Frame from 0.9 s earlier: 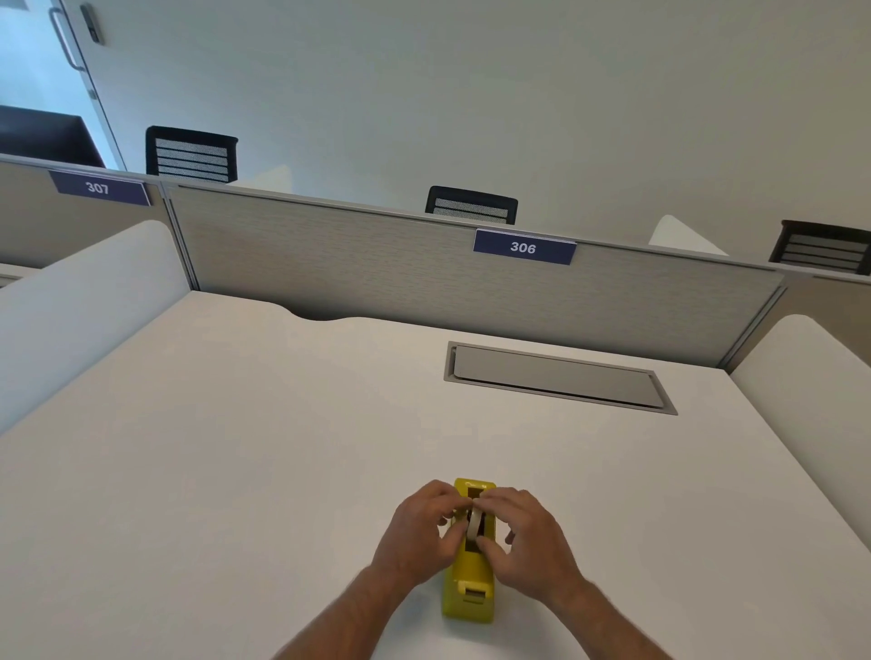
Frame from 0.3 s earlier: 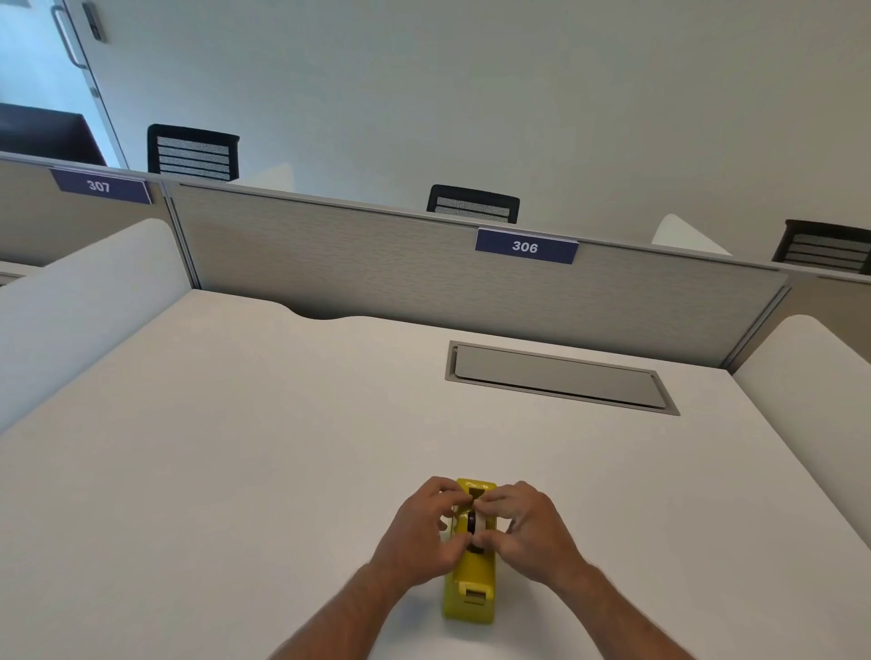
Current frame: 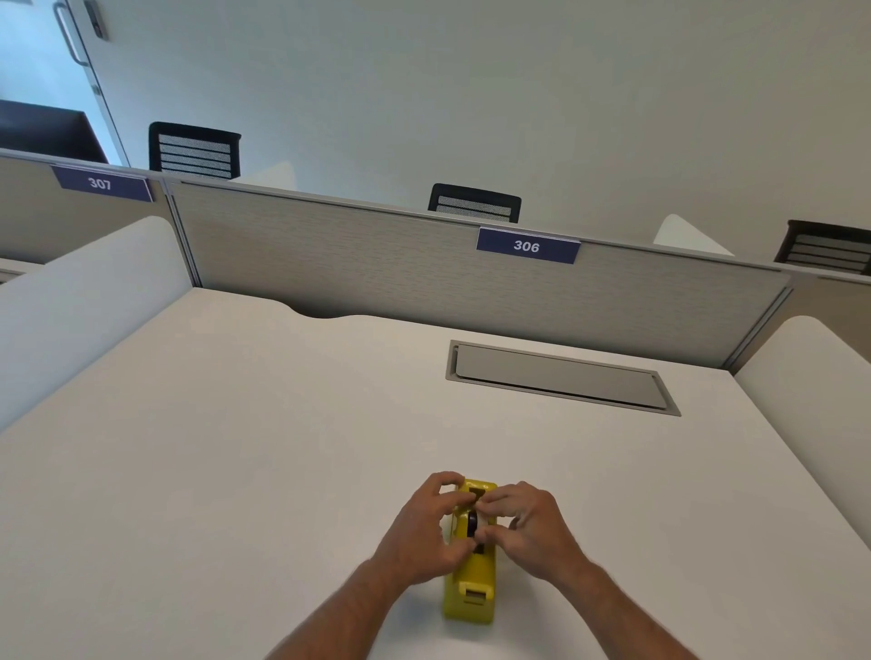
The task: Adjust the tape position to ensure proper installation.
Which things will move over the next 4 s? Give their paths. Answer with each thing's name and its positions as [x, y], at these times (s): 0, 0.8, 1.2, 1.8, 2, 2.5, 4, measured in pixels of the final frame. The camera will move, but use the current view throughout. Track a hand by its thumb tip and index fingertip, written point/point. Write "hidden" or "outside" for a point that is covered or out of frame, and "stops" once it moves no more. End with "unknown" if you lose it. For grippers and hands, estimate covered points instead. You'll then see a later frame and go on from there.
left hand: [482, 539]/[480, 494] [491, 545]/[480, 497] [488, 544]/[479, 498] [481, 564]/[476, 486] [475, 566]/[475, 481] [477, 567]/[477, 479] [479, 571]/[475, 481]
right hand: [477, 536]/[472, 509] [480, 530]/[476, 517] [482, 527]/[484, 528] [480, 537]/[486, 537] [476, 548]/[481, 549] [480, 587]/[490, 592] [472, 617]/[466, 621]

